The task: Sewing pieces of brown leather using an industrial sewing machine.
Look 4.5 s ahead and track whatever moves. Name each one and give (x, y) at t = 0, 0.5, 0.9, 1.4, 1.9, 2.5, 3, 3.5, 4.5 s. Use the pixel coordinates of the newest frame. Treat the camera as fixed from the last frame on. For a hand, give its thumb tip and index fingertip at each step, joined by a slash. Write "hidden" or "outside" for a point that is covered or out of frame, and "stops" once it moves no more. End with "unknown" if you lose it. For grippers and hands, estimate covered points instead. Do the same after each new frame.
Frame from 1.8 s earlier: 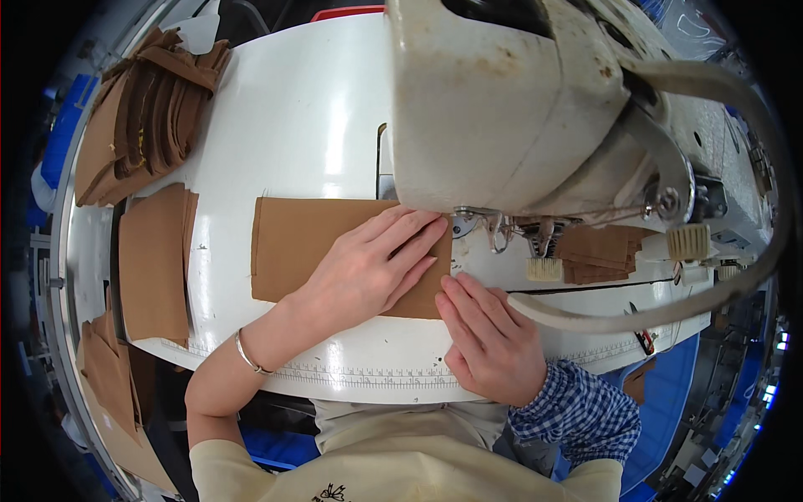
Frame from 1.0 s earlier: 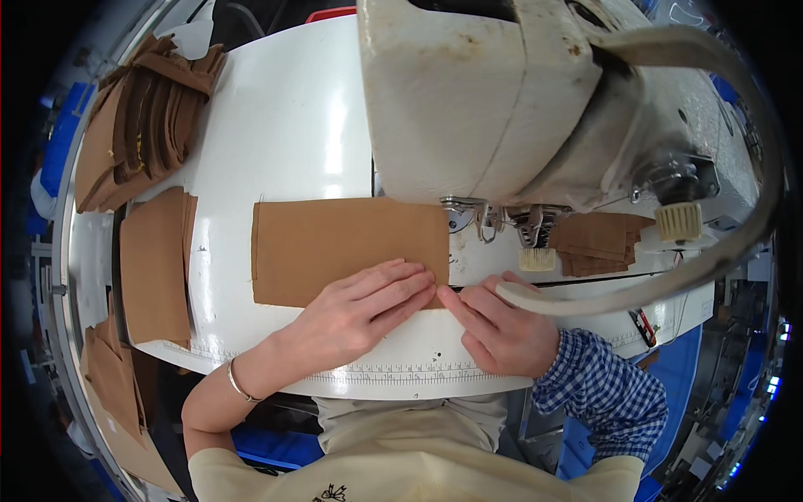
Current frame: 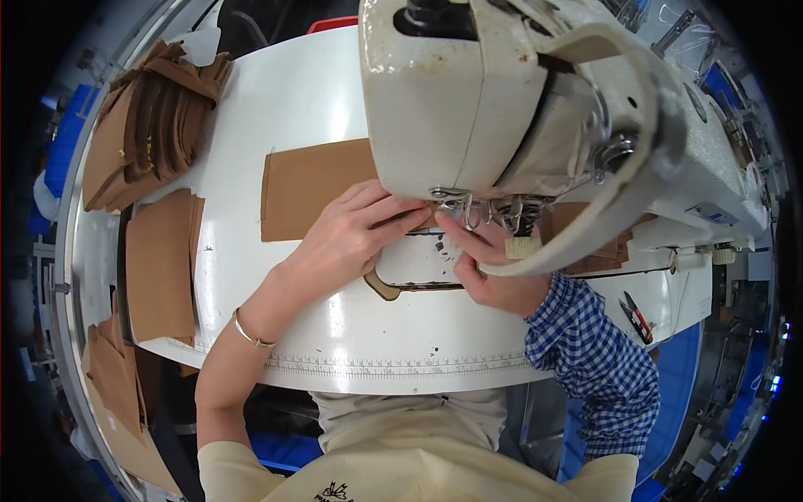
brown leather piece: (353, 187) (344, 249) (394, 359) (584, 206) (587, 232) stops
brown leather piece: (159, 266) (159, 266) (159, 266) (159, 266) (155, 270) (333, 335) (347, 347) stops
left hand: (378, 240)/(422, 217) (330, 290)/(337, 238) (387, 393)/(397, 371) (322, 355)/(322, 345) (182, 312)/(178, 301) (407, 412)/(402, 377) (276, 375)/(270, 351) (398, 343)/(389, 301) (398, 320)/(385, 312)
right hand: (467, 257)/(457, 233) (466, 301)/(461, 277) (402, 324)/(402, 310) (631, 165)/(636, 153) (516, 312)/(507, 291) (413, 388)/(391, 363) (425, 366)/(428, 325) (403, 368)/(410, 345) (427, 369)/(420, 346)

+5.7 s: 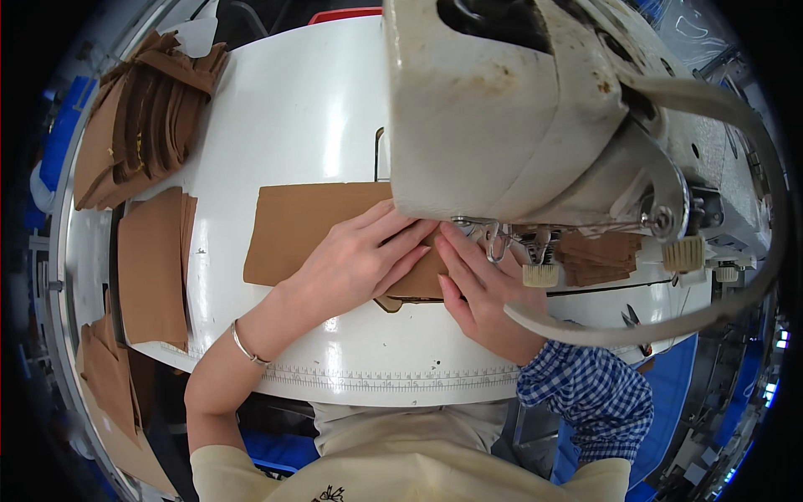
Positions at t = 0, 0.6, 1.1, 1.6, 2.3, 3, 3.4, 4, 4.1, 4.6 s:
brown leather piece: (348, 240) (346, 240) (349, 238) (346, 194) (346, 175) (344, 168) (335, 186) (328, 331) stops
left hand: (412, 256)/(431, 222) (411, 256)/(430, 226) (398, 314)/(432, 284) (384, 256)/(431, 235) (378, 234)/(424, 214) (376, 228)/(426, 209) (300, 215)/(309, 184) (358, 367)/(360, 352) (374, 379)/(382, 362) (375, 384)/(384, 373)
right hand: (450, 280)/(442, 240) (467, 286)/(445, 245) (472, 309)/(454, 275) (478, 274)/(446, 237) (479, 275)/(470, 252) (482, 275)/(474, 253) (463, 351)/(449, 319) (444, 413)/(415, 384) (441, 411)/(412, 381) (435, 408)/(419, 382)

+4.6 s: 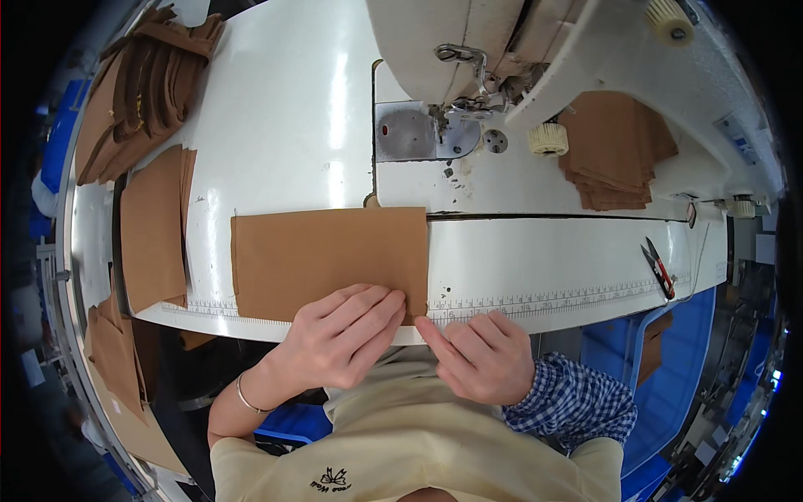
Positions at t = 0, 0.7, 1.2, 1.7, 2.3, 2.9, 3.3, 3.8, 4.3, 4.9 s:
brown leather piece: (330, 265) (329, 265) (334, 256) (342, 167) (342, 162) (347, 165) (346, 128) (345, 104) (345, 112) (427, 299)
left hand: (380, 324)/(389, 308) (378, 321)/(390, 303) (413, 262)/(432, 219) (422, 195)/(442, 152) (423, 191)/(442, 150) (390, 254)/(439, 220) (392, 200)/(436, 176) (376, 177)/(432, 147) (355, 155)/(336, 100) (419, 375)/(416, 318)
right hand: (447, 352)/(428, 319) (449, 350)/(429, 314) (459, 338)/(446, 299) (466, 282)/(452, 231) (467, 280)/(454, 225) (481, 269)/(456, 225) (485, 222)/(449, 176) (480, 187)/(444, 142) (480, 218)/(465, 188) (450, 260)/(446, 241)

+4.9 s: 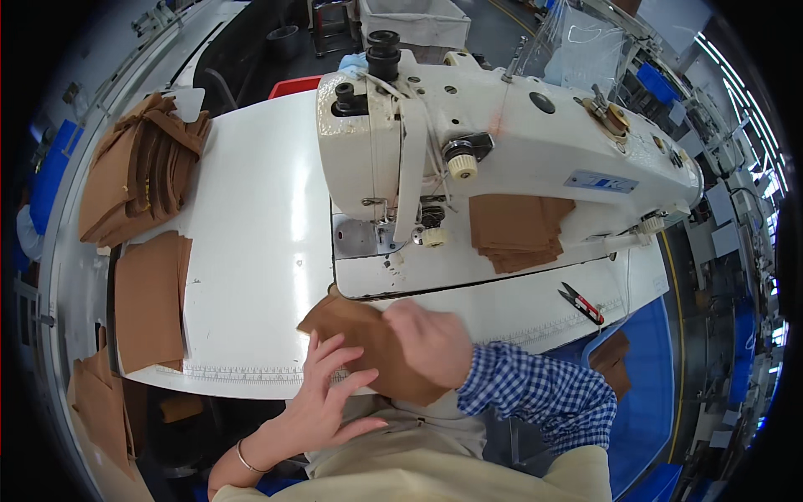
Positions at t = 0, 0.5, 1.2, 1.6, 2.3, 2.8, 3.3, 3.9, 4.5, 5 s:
brown leather piece: (374, 348) (508, 226) (499, 227) stops
brown leather piece: (148, 302) (148, 302) (217, 319) (325, 346) (325, 354) (320, 354) (321, 348) (314, 352) stops
left hand: (384, 422)/(373, 373) (191, 323)/(189, 317) (260, 352)/(256, 346) (306, 404)/(305, 371) (270, 412)/(274, 390) (257, 379)/(248, 357) (357, 343)/(341, 302) (361, 331)/(346, 326) (362, 327)/(345, 326) (362, 355)/(375, 331)
right hand: (397, 329)/(391, 314) (529, 186)/(536, 170) (393, 394)/(370, 369) (399, 394)/(375, 375) (407, 389)/(381, 377) (404, 363)/(399, 320) (400, 373)/(385, 344) (397, 376)/(380, 348) (397, 375)/(383, 347) (397, 376)/(390, 349)

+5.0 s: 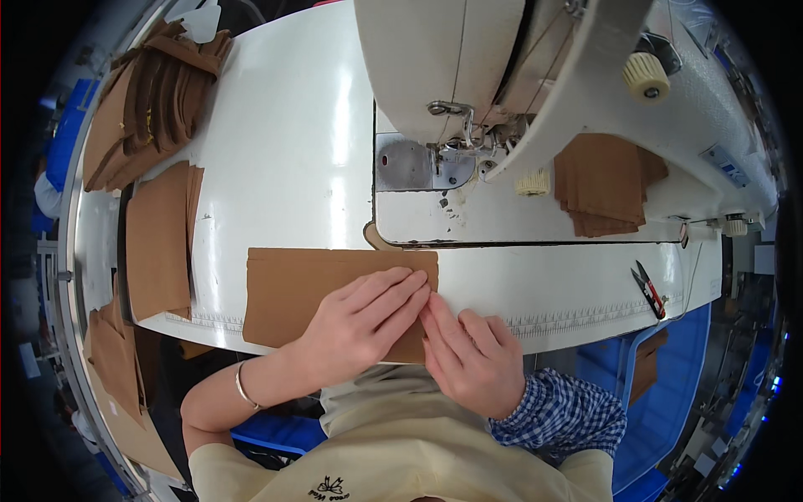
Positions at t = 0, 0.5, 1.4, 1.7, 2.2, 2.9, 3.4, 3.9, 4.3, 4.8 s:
brown leather piece: (341, 302) (343, 207) (347, 195) (349, 192) (351, 188) (344, 130) (343, 129) (338, 291) stops
left hand: (398, 312)/(417, 286) (411, 219)/(427, 185) (412, 212)/(429, 176) (411, 211)/(428, 177) (390, 259)/(435, 230) (376, 190)/(424, 166) (376, 183)/(418, 161) (346, 316)/(328, 289) (377, 340)/(380, 325) (382, 354)/(394, 339)
right hand: (436, 341)/(433, 309) (452, 247)/(435, 206) (467, 240)/(444, 193) (470, 243)/(444, 194) (477, 270)/(447, 232) (487, 229)/(471, 197) (484, 231)/(468, 200) (467, 364)/(446, 333) (449, 382)/(428, 353) (442, 373)/(426, 354)

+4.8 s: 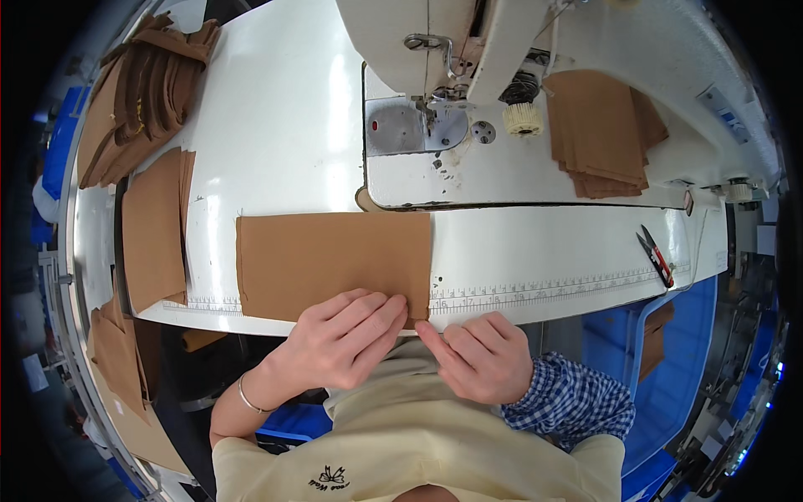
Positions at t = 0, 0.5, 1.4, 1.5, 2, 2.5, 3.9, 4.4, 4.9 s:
brown leather piece: (334, 267) (334, 269) (341, 194) (341, 189) (343, 182) (345, 183) (343, 117) (353, 281) (376, 299)
left hand: (381, 327)/(392, 310) (385, 326)/(393, 310) (410, 193)/(432, 145) (410, 190)/(430, 142) (412, 186)/(428, 142) (400, 222)/(426, 183) (367, 168)/(407, 128) (324, 306)/(322, 243) (334, 325)/(284, 258)
right hand: (445, 346)/(427, 325) (448, 350)/(427, 325) (458, 276)/(439, 229) (460, 269)/(440, 222) (463, 263)/(444, 213) (470, 261)/(451, 212) (483, 183)/(470, 160) (500, 222)/(498, 214) (349, 281)/(347, 265)

